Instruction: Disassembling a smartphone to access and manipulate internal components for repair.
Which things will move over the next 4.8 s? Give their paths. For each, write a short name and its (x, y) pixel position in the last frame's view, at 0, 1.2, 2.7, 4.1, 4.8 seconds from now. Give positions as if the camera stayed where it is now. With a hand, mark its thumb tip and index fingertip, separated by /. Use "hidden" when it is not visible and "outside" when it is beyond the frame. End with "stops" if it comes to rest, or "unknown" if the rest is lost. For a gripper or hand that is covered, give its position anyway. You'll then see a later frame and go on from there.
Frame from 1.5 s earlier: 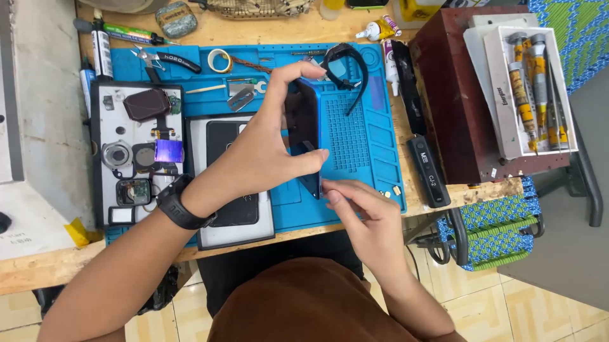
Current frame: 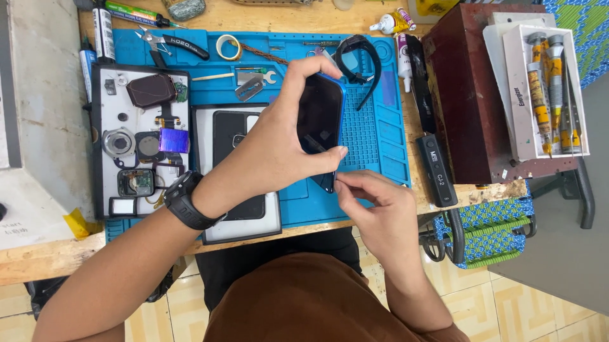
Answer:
Oppo smartphone body with screen and battery: (321, 128) (324, 129) (324, 132) (336, 144) (338, 146)
blue-edged phone midframe: (341, 128) (346, 125) (348, 124) (353, 132) (356, 131)
left hand: (345, 153)/(337, 81) (345, 142)/(334, 87) (350, 145)/(344, 90) (355, 176)/(360, 117) (356, 181)/(366, 116)
right hand: (337, 186)/(332, 178) (343, 171)/(340, 156) (347, 153)/(356, 123) (361, 154)/(369, 140) (366, 150)/(379, 115)

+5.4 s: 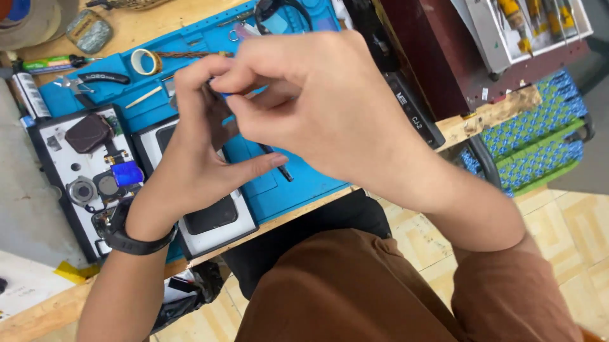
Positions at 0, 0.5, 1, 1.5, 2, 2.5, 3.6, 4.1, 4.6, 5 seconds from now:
Oppo smartphone body with screen and battery: (249, 138) (247, 146) (275, 158) (280, 169) (304, 160) (296, 148) (246, 129) (241, 136) (233, 137) (230, 139)
blue-edged phone midframe: hidden hidden (281, 145) (288, 160) (325, 141) (317, 136) (257, 122) (252, 127) (247, 129) (245, 130)
left hand: (280, 156)/(237, 69) (294, 154)/(248, 67) (303, 176)/(312, 116) (305, 188)/(308, 121) (300, 184)/(305, 106) (259, 120)/(315, 93) (271, 178)/(211, 54) (297, 182)/(200, 66) (287, 181)/(201, 74) (290, 184)/(202, 76)
right hand: (249, 98)/(234, 100) (243, 90)/(266, 107) (314, 179)/(300, 155) (306, 174)/(303, 180) (332, 161)/(324, 149) (336, 154)/(328, 135) (293, 162)/(286, 142) (280, 154)/(275, 145) (266, 151)/(242, 94) (259, 142)/(239, 97)

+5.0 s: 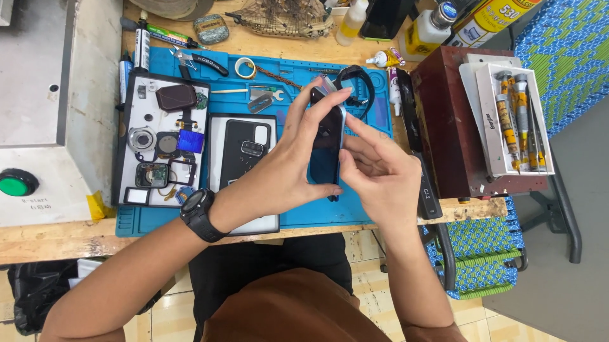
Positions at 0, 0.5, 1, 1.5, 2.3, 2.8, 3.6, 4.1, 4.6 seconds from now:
Oppo smartphone body with screen and battery: (326, 143) (322, 138) (324, 141) (344, 150) (354, 169) (352, 172) (352, 172) (329, 166) (317, 166)
blue-edged phone midframe: (341, 141) (338, 133) (340, 123) (355, 128) (378, 160) (377, 165) (370, 161) (348, 164) (360, 163)
left hand: (346, 194)/(347, 94) (339, 184)/(325, 79) (339, 184)/(329, 81) (346, 192)/(357, 107) (345, 200)/(345, 124) (346, 202)/(349, 128) (349, 201)/(339, 133) (348, 201)/(330, 133) (344, 197)/(323, 145)
right hand: (341, 154)/(351, 118) (340, 150)/(345, 111) (344, 138)/(347, 114) (371, 144)/(371, 138) (379, 151)/(357, 128) (369, 135)/(361, 135) (355, 121)/(351, 130) (341, 204)/(335, 131) (348, 200)/(338, 136)

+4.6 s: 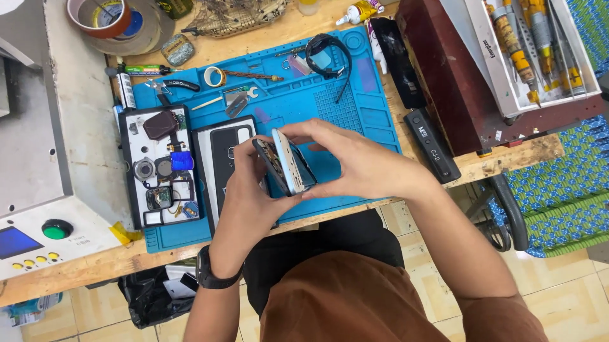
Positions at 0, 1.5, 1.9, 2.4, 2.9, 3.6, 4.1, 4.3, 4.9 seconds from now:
Oppo smartphone body with screen and battery: (270, 168) (113, 179) (147, 175) (161, 177) (204, 168) (309, 157) stops
blue-edged phone midframe: (292, 161) (214, 187) (225, 190) (225, 181) stops
small black speaker module: hidden (146, 234) (169, 239) (180, 244) (224, 234) (317, 208) (321, 195) stops
left hand: (309, 193)/(272, 145) (63, 217)/(102, 159) (99, 214)/(131, 167) (110, 216)/(154, 166) (157, 209)/(183, 165) (215, 201)/(189, 145) (336, 285)/(364, 256) (307, 214)/(318, 201) (293, 202)/(293, 189)
right hand: (301, 199)/(275, 135) (211, 175)/(214, 157) (219, 189)/(228, 156) (231, 184)/(226, 165) (236, 174)/(222, 169) (324, 180)/(325, 149) (319, 172)/(320, 144) (325, 161)/(319, 147) (308, 133)/(303, 132)

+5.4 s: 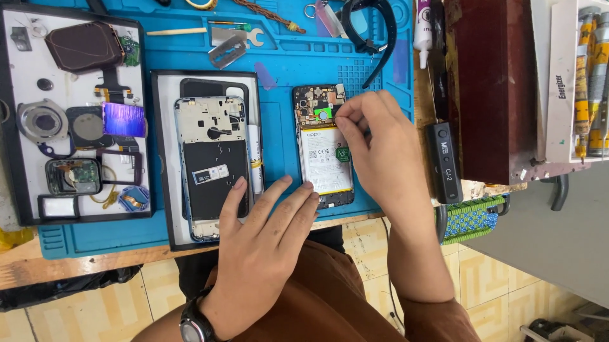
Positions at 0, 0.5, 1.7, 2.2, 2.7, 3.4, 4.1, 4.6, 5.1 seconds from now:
left hand: (311, 210)/(314, 197) (311, 213)/(318, 196) (313, 216)/(317, 184) (320, 211)/(327, 188) (318, 216)/(326, 197) (325, 217)/(320, 200) (304, 211)/(299, 189) (321, 212)/(314, 197) (324, 211)/(312, 184)
right hand: (344, 120)/(340, 119) (369, 130)/(353, 124) (361, 178)/(335, 161) (367, 184)/(344, 169) (540, 223)/(552, 219) outside outside (549, 89)/(550, 79) (516, 61)/(545, 81)

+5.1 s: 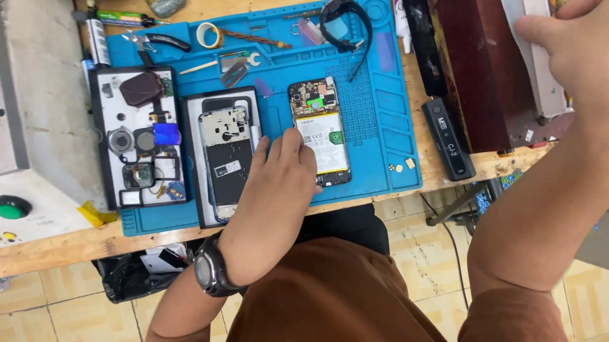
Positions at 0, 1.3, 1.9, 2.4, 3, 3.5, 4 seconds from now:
small black speaker module: (332, 179) (245, 164) stops
left hand: (318, 184)/(303, 160) (238, 170)/(233, 163) (269, 174)/(253, 162) (316, 169)/(315, 164) (310, 174)/(309, 164) (308, 171)/(307, 162) (309, 163)/(302, 172)
right hand: (522, 18)/(560, 29) (365, 173)/(367, 169) (356, 172)/(357, 169) (357, 154)/(361, 152) (340, 151)/(342, 148) (332, 155)/(336, 154) (338, 158)/(335, 151)

